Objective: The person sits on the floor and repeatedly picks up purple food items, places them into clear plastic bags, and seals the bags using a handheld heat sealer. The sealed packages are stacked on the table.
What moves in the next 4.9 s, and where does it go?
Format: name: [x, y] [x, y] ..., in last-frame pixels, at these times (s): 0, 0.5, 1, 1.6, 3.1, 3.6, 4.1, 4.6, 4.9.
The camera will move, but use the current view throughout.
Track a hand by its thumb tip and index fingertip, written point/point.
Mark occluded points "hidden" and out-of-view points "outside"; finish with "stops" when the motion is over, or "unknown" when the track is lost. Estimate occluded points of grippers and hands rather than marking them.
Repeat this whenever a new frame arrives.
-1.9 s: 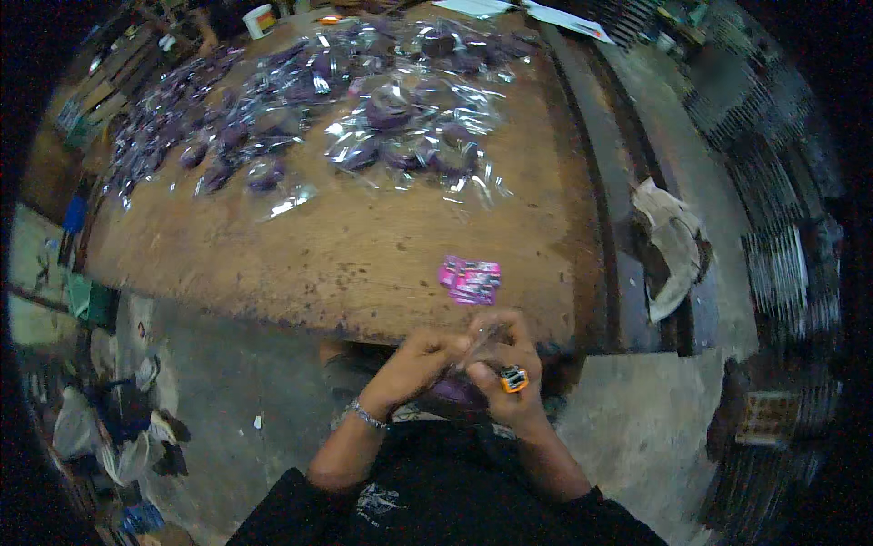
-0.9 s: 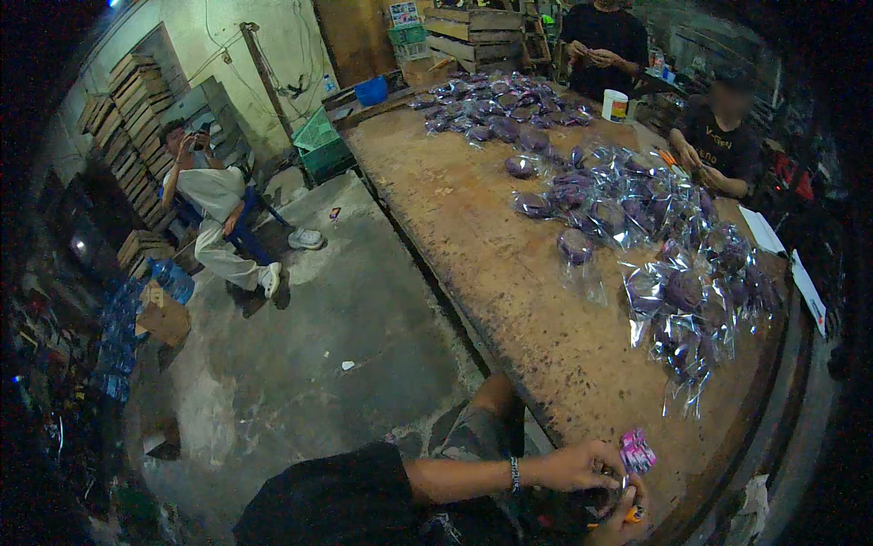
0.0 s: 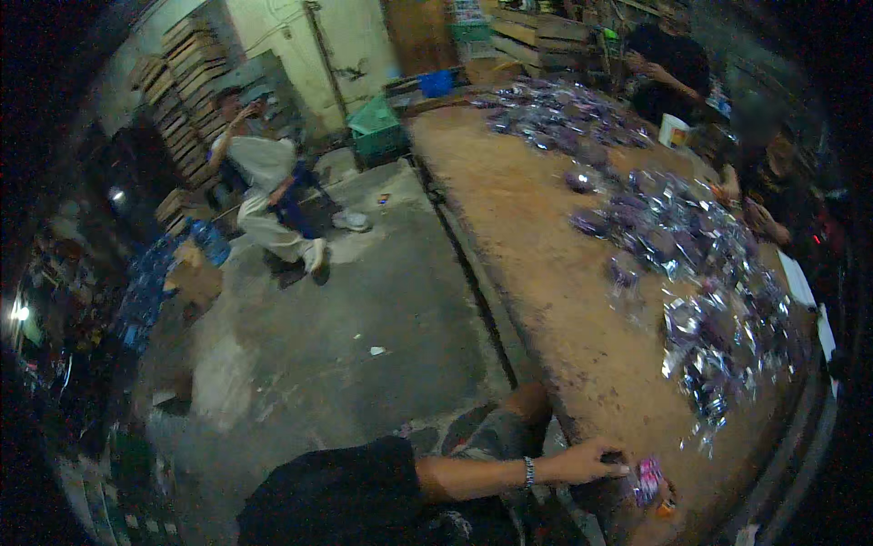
orange stapler: [666, 508] [667, 511] [668, 515] outside outside outside outside outside outside
bagged purple bun: [633, 486] [626, 485] [619, 484] outside [642, 457] stops
bagged purple bun: [625, 269] [625, 269] [625, 269] [625, 269] [625, 269] [615, 287] [621, 271] [681, 339] [621, 530]
pink paper label: hidden hidden hidden outside [636, 419] stops
left hand: [624, 477]/[626, 467] [616, 471]/[617, 470] [613, 474]/[618, 469] [602, 542]/[607, 541] [620, 393]/[623, 372] [625, 276]/[613, 261] [634, 250]/[624, 252] [704, 314]/[700, 320] [651, 526]/[663, 519]
right hand: [650, 495]/[658, 490] [667, 481]/[676, 476] [658, 497]/[659, 499] outside outside outside outside outside [640, 540]/[640, 533]

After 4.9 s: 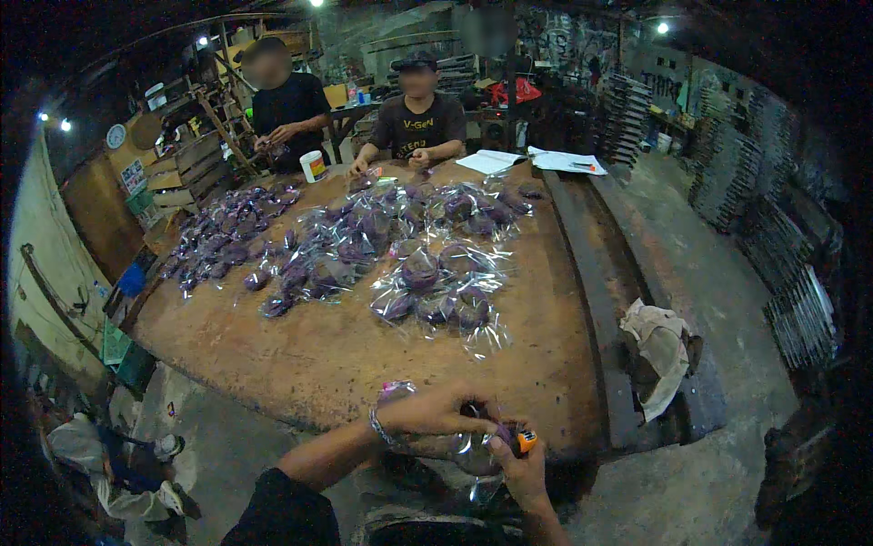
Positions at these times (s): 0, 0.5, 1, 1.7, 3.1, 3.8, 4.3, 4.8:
orange stapler: [525, 441] [522, 446] [566, 454] [504, 439] [484, 464] [505, 445] [521, 441] [516, 447]
bagged purple bun: [477, 448] [467, 467] [484, 457] [470, 446] [450, 457] [460, 457] [491, 452] [489, 448]
left hand: [484, 424]/[492, 409] [466, 443]/[477, 440] [426, 401]/[446, 402] [492, 476]/[493, 440] [439, 419]/[449, 421] [463, 438]/[462, 424] [483, 446]/[488, 421] [486, 433]/[489, 426]
right hand: [499, 436]/[499, 432] [495, 434]/[496, 436] [531, 432]/[531, 438] [474, 431]/[479, 420] [457, 451]/[464, 441] [481, 435]/[484, 433] [496, 429]/[493, 419] [496, 430]/[491, 422]

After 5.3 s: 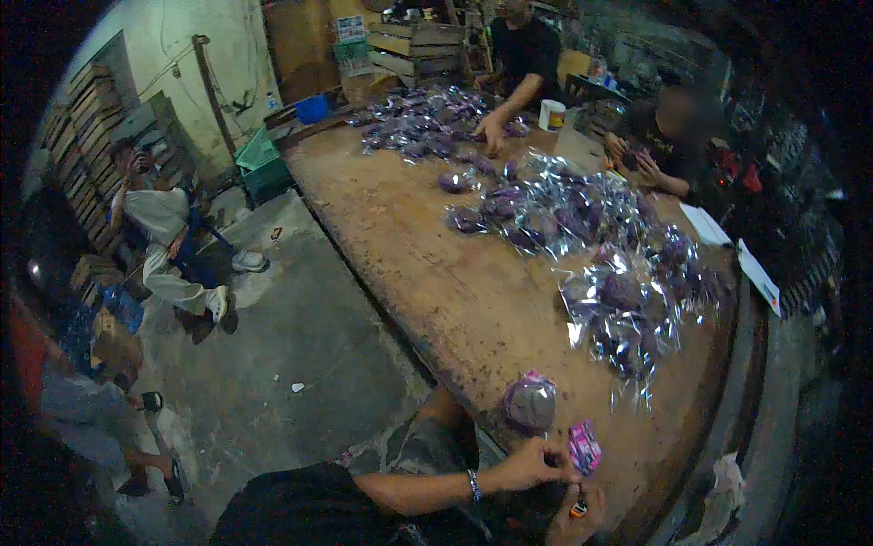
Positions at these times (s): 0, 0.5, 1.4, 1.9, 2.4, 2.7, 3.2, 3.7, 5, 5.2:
orange stapler: [578, 509] [610, 503] [589, 439] [600, 476] [605, 468] [634, 472] [624, 475] [623, 500] [648, 472] [649, 477]
bagged purple bun: [552, 489] [546, 482] [551, 475] [553, 484] [567, 480] [581, 467] [587, 476] [552, 378] stops
bagged purple bun: [632, 355] [632, 355] [632, 355] [632, 355] [632, 355] [632, 355] [632, 355] [632, 355] [674, 395] [647, 458]
pink paper label: hidden hidden hidden [567, 458] [580, 455] [595, 454] [599, 462] hidden [532, 352] [532, 352]
left hand: [572, 479]/[568, 472] [545, 465]/[547, 461] [553, 447]/[556, 446] [556, 449]/[561, 452] [575, 452]/[579, 447] [587, 448]/[589, 439] [588, 477]/[598, 461] [551, 368]/[542, 324] [662, 360]/[666, 354] [660, 415]/[659, 412]
right hand: [571, 487]/[581, 475] [597, 481]/[604, 482] [581, 445]/[593, 439] [581, 463]/[578, 463] [582, 459]/[583, 458] [646, 449]/[627, 457] [651, 461]/[624, 466] [637, 486]/[619, 490] [637, 452]/[666, 459] [626, 456]/[656, 454]

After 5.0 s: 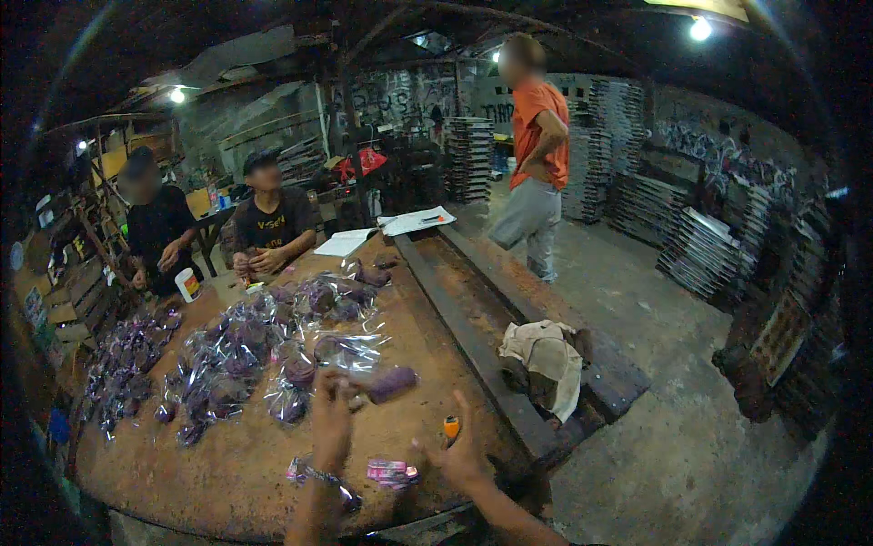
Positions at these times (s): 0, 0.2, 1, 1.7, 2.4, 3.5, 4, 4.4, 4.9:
orange stapler: [452, 429] [463, 427] [466, 462] [456, 470] [447, 472] [437, 498] [441, 483] [445, 471] [443, 479]
bagged purple bun: [386, 385] [430, 429] [417, 472] [396, 487] [406, 504] [402, 508] [412, 523] [412, 510] [408, 508]
left hand: [346, 383]/[346, 377] [378, 412]/[380, 410] [342, 427]/[359, 419] [389, 470]/[392, 465] [388, 482]/[401, 487] [392, 480]/[400, 479] [405, 490]/[413, 486] [410, 497]/[403, 489] [408, 495]/[402, 483]
right hand: [422, 434]/[451, 408] [425, 442]/[446, 413] [431, 478]/[439, 453] [426, 476]/[428, 472] [424, 473]/[430, 478] [412, 497]/[417, 491] [412, 485]/[415, 486] [415, 480]/[417, 475] [413, 480]/[409, 474]

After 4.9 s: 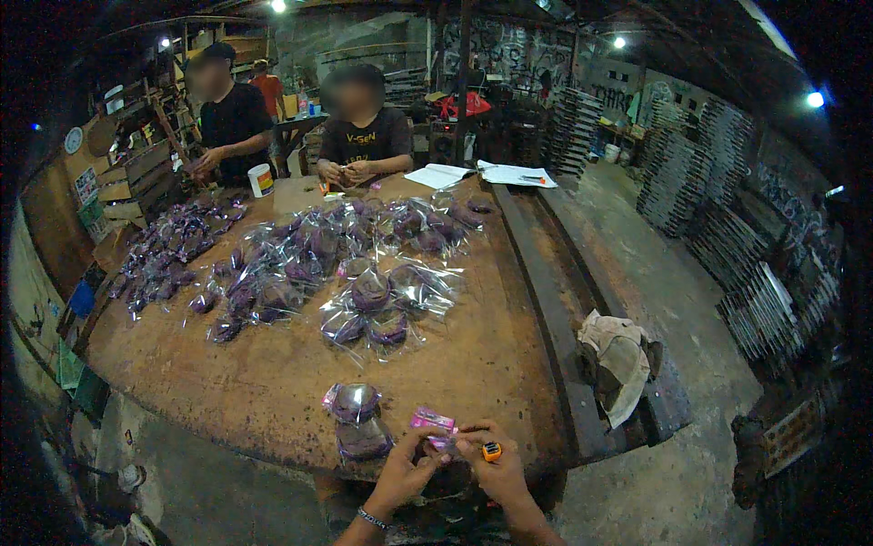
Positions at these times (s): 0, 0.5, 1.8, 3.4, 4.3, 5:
orange stapler: [491, 452] [484, 458] [445, 423] [488, 428] [516, 449] [510, 441]
bagged purple bun: [450, 475] [441, 464] [416, 453] [430, 462] [350, 387] [339, 373]
bagged purple bun: [370, 291] [370, 291] [370, 291] [370, 291] [370, 291] [341, 277]
pink paper label: hidden hidden hidden [434, 443] [332, 366] hidden
left hand: [449, 458]/[446, 443] [444, 448]/[442, 441] [397, 434]/[399, 431] [422, 445]/[419, 440] [333, 377]/[314, 357] [322, 265]/[327, 256]
right hand: [461, 444]/[458, 436] [458, 445]/[456, 439] [442, 432]/[448, 419] [475, 404]/[465, 420] [512, 425]/[510, 434] [506, 423]/[502, 435]

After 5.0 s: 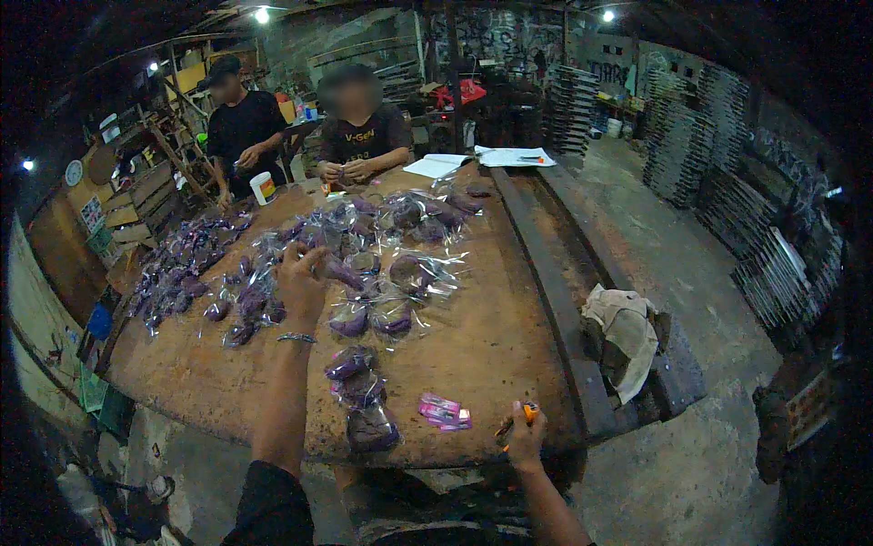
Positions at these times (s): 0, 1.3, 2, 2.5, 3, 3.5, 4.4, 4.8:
orange stapler: [518, 422] [487, 439] [463, 464] [477, 455] [500, 435] [497, 442] [470, 449] [467, 437]
bagged purple bun: [341, 272] [451, 446] [440, 462] [443, 474] [460, 451] [459, 464] [441, 452] [441, 455]
left hand: [322, 262]/[326, 254] [440, 441]/[443, 435] [425, 436]/[436, 439] [437, 439]/[446, 447] [452, 447]/[445, 431] [455, 447]/[455, 434] [443, 427]/[435, 429] [438, 435]/[434, 431]
right hand: [514, 404]/[510, 416] [465, 428]/[473, 438] [438, 468]/[442, 449] [446, 448]/[444, 441] [471, 425]/[473, 419] [465, 434]/[462, 428] [451, 438]/[452, 426] [439, 433]/[445, 419]

